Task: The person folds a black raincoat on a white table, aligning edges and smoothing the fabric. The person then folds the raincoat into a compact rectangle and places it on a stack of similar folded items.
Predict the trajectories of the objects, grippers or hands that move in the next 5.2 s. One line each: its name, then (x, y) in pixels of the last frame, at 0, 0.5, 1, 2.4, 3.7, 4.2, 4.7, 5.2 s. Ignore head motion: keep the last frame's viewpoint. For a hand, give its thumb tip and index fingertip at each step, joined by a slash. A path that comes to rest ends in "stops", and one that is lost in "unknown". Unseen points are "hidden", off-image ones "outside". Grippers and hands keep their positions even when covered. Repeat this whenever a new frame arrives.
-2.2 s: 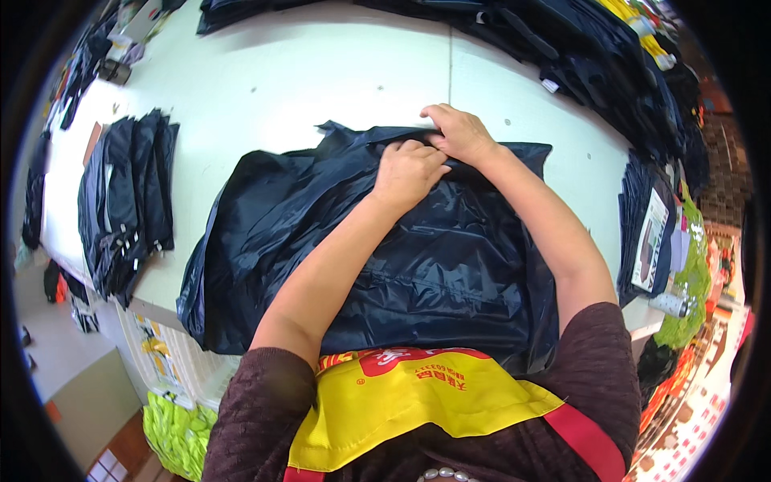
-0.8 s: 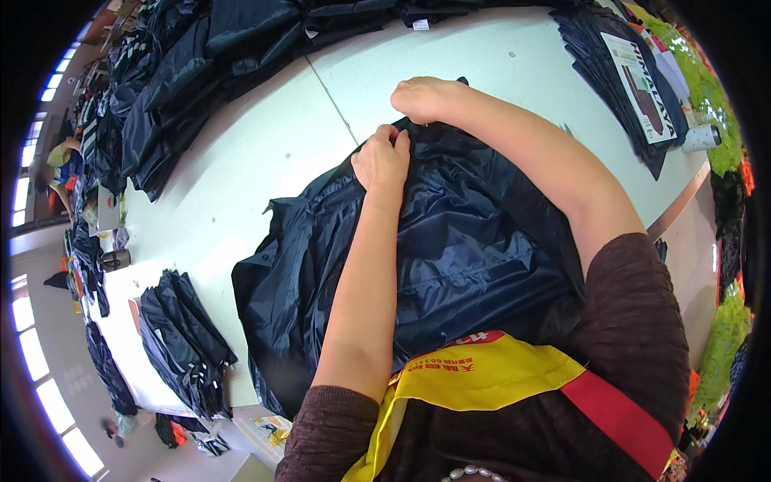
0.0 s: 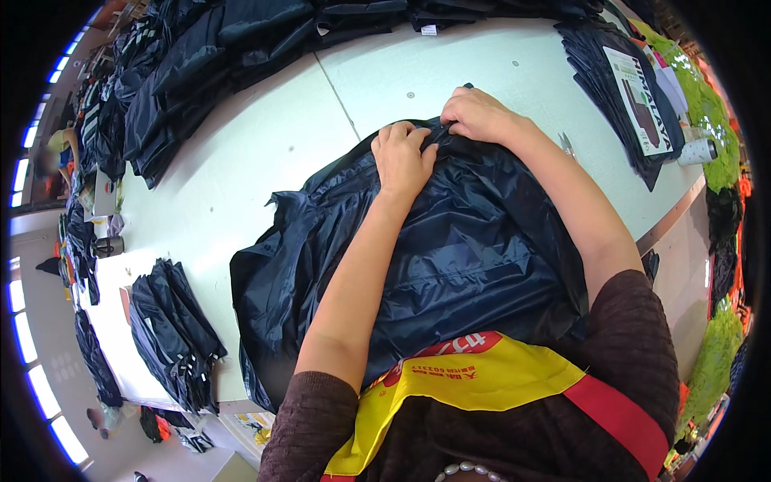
dark navy raincoat: (410, 247) (407, 257) (394, 252) (383, 276) (423, 240) (423, 240) (419, 261) (437, 426)
left hand: (435, 146)/(426, 134) (440, 125)/(428, 129) (335, 159)/(332, 167) (276, 248)/(278, 240) (86, 263)/(88, 248) (197, 179)/(198, 138) (301, 336)/(245, 319) (243, 460)/(219, 441)
right hand: (455, 129)/(449, 121) (456, 127)/(456, 124) (461, 113)/(462, 109) (297, 229)/(301, 212) (334, 471)/(338, 459) (327, 467)/(330, 461) (536, 213)/(558, 181) (721, 329)/(725, 264)

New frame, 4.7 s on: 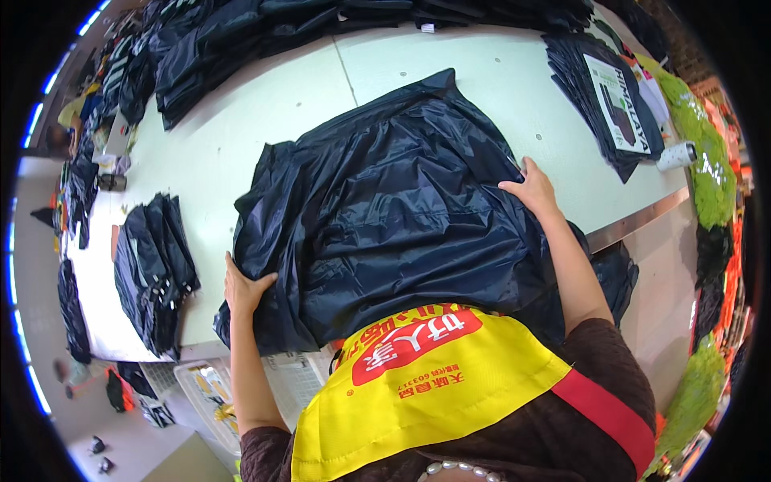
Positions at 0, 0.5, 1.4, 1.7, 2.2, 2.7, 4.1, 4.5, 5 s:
dark navy raincoat: (392, 217) (380, 317) (337, 158) (316, 188) (307, 211) (301, 222) (315, 224) (313, 199) (294, 194)
pink thread snips: hidden hidden (422, 220) (352, 253) (298, 283) (303, 321) (306, 324) (349, 291) (306, 324)
left hand: (272, 277)/(224, 252) (186, 378)/(168, 356) (255, 290)/(235, 283) (267, 287)/(256, 275) (298, 297)/(310, 290) (290, 296)/(303, 298) (309, 293)/(318, 294) (339, 335)/(340, 301) (298, 260)/(292, 262)
right hand: (503, 185)/(527, 160) (693, 255)/(684, 194) (427, 216)/(426, 204) (362, 241)/(360, 231) (315, 288)/(316, 280) (320, 304)/(306, 297) (342, 305)/(325, 288) (369, 294)/(370, 276) (312, 324)/(325, 306)

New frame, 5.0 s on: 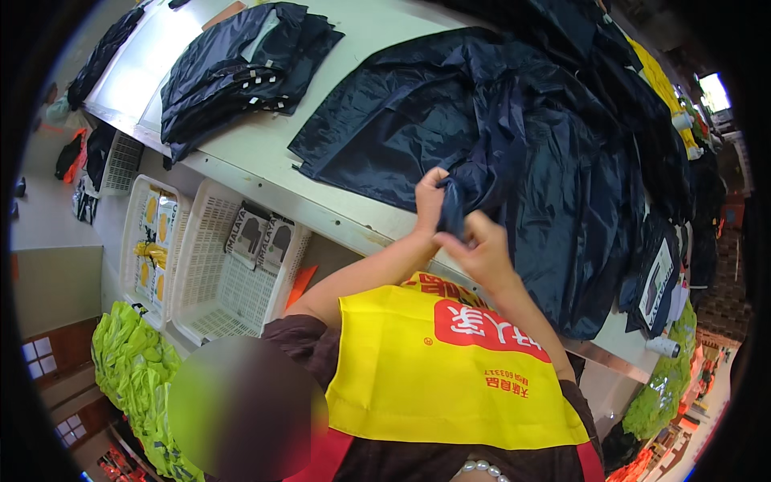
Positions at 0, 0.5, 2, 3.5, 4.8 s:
dark navy raincoat: (494, 145) (486, 153) (449, 131) (471, 133) (499, 145)
pink thread snips: (471, 240) (471, 250) (390, 158) (406, 156) (413, 183)
left hand: (454, 186)/(450, 183) (443, 169)/(441, 164) (323, 165)/(316, 167) (365, 173)/(370, 167) (396, 175)/(395, 171)
right hand: (437, 243)/(463, 239) (444, 256)/(469, 259) (372, 165)/(377, 166) (386, 166)/(394, 166) (414, 188)/(435, 187)

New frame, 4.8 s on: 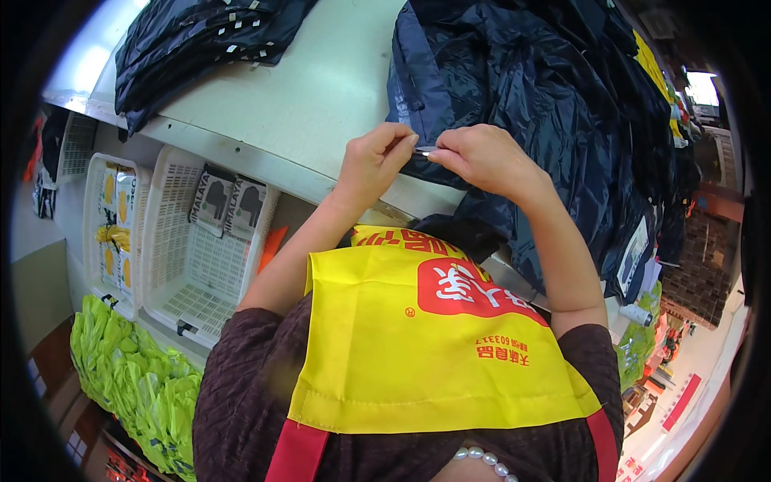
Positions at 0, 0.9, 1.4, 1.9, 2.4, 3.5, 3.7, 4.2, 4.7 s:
dark navy raincoat: (530, 120) (538, 165) (560, 175) (588, 196) (578, 203) (574, 197) (571, 194) (579, 206) (584, 209)
pink thread snips: (429, 151) (572, 280) (576, 278) (581, 276) (588, 272) (595, 273) (600, 270) (596, 282) (578, 293)
left hand: (409, 141)/(407, 136) (503, 249)/(516, 238) (427, 161)/(431, 156) (596, 239)/(587, 230) (586, 240)/(576, 248) (587, 244)/(598, 229) (566, 261)/(567, 251) (570, 254)/(569, 256) (580, 251)/(578, 258)
right hand: (432, 157)/(452, 156) (571, 275)/(570, 280) (601, 273)/(596, 277) (549, 284)/(556, 265) (582, 268)/(586, 256) (584, 269)/(580, 268) (591, 268)/(584, 266) (587, 274)/(592, 261) (576, 292)/(587, 291)

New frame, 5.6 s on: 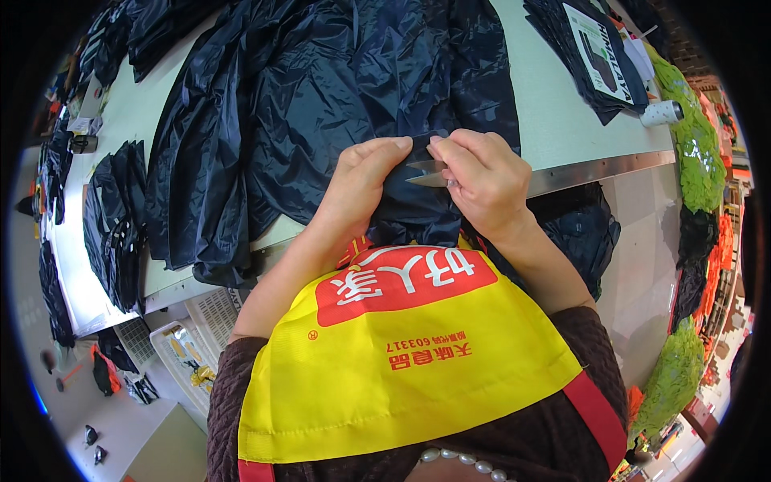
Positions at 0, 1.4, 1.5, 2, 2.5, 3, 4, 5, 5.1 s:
dark navy raincoat: (337, 111) (340, 111) (340, 111) (342, 113) (353, 106) (344, 110) (326, 107) (263, 105) (248, 102)
pink thread snips: (436, 175) (457, 153) (456, 154) (511, 115) (442, 117) (437, 105) (539, 138) (568, 105) (568, 105)
left hand: (405, 143)/(423, 153) (401, 141)/(423, 150) (403, 142)/(424, 150) (407, 143)/(427, 151) (389, 196)/(383, 173) (406, 171)/(407, 146) (124, 197)/(121, 190) (287, 154)/(278, 143) (269, 131)/(255, 121)
right hand: (443, 159)/(441, 145) (456, 171)/(454, 136) (455, 171)/(451, 137) (478, 145)/(474, 118) (414, 131)/(443, 120) (417, 110)/(432, 117) (524, 140)/(533, 139) (397, 83)/(378, 95) (389, 85)/(358, 100)

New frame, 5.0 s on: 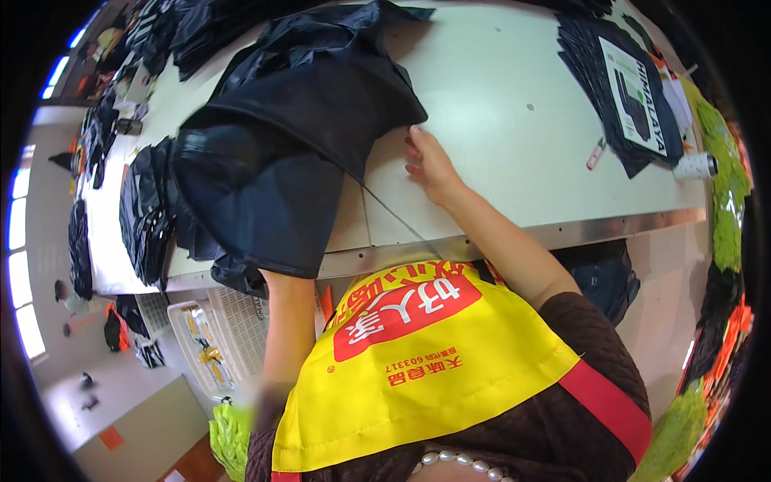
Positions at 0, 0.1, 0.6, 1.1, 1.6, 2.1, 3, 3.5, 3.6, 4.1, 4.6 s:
dark navy raincoat: (289, 139) (274, 137) (288, 158) (290, 214) (277, 213) (244, 334) (145, 339) (316, 148) (320, 151) (284, 157) (235, 204)
left hand: (304, 189)/(297, 178) (287, 170)/(276, 159) (306, 185)/(293, 155) (214, 330)/(207, 319) (353, 281)/(356, 255) outside (81, 371)/(67, 366) (237, 200)/(202, 184) (292, 235)/(254, 220) (197, 238)/(185, 242) (169, 268)/(169, 266)
right hand: (419, 125)/(403, 133) (412, 125)/(383, 136) (376, 139)/(379, 147) (410, 229)/(413, 226) (373, 162)/(377, 156) (246, 310)/(257, 295) (414, 39)/(420, 4) (380, 103)/(396, 66) (406, 172)/(412, 104) (337, 197)/(332, 166) (298, 154)/(272, 143)

